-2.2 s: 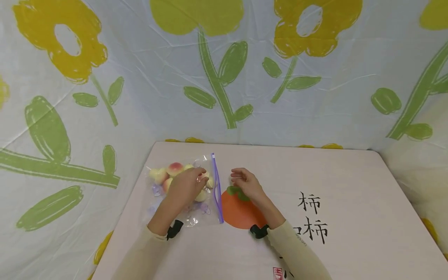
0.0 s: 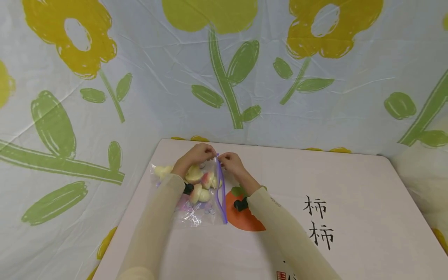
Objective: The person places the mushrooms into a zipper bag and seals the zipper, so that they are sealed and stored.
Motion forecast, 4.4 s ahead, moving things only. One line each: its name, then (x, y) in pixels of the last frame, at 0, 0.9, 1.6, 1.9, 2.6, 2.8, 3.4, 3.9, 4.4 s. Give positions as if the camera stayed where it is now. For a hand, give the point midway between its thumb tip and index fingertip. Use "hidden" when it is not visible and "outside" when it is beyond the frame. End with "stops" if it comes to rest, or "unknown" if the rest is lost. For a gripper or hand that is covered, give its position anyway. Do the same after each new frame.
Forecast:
right hand: (219, 158) (219, 166) (219, 171) (218, 173) (219, 179) (219, 181) (219, 188) (220, 193) (223, 201)

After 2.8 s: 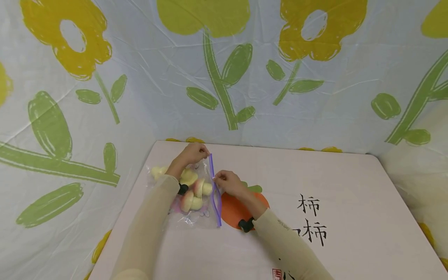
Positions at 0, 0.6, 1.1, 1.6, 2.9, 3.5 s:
right hand: (214, 181) (215, 187) (216, 193) (218, 200) (223, 216) (224, 223)

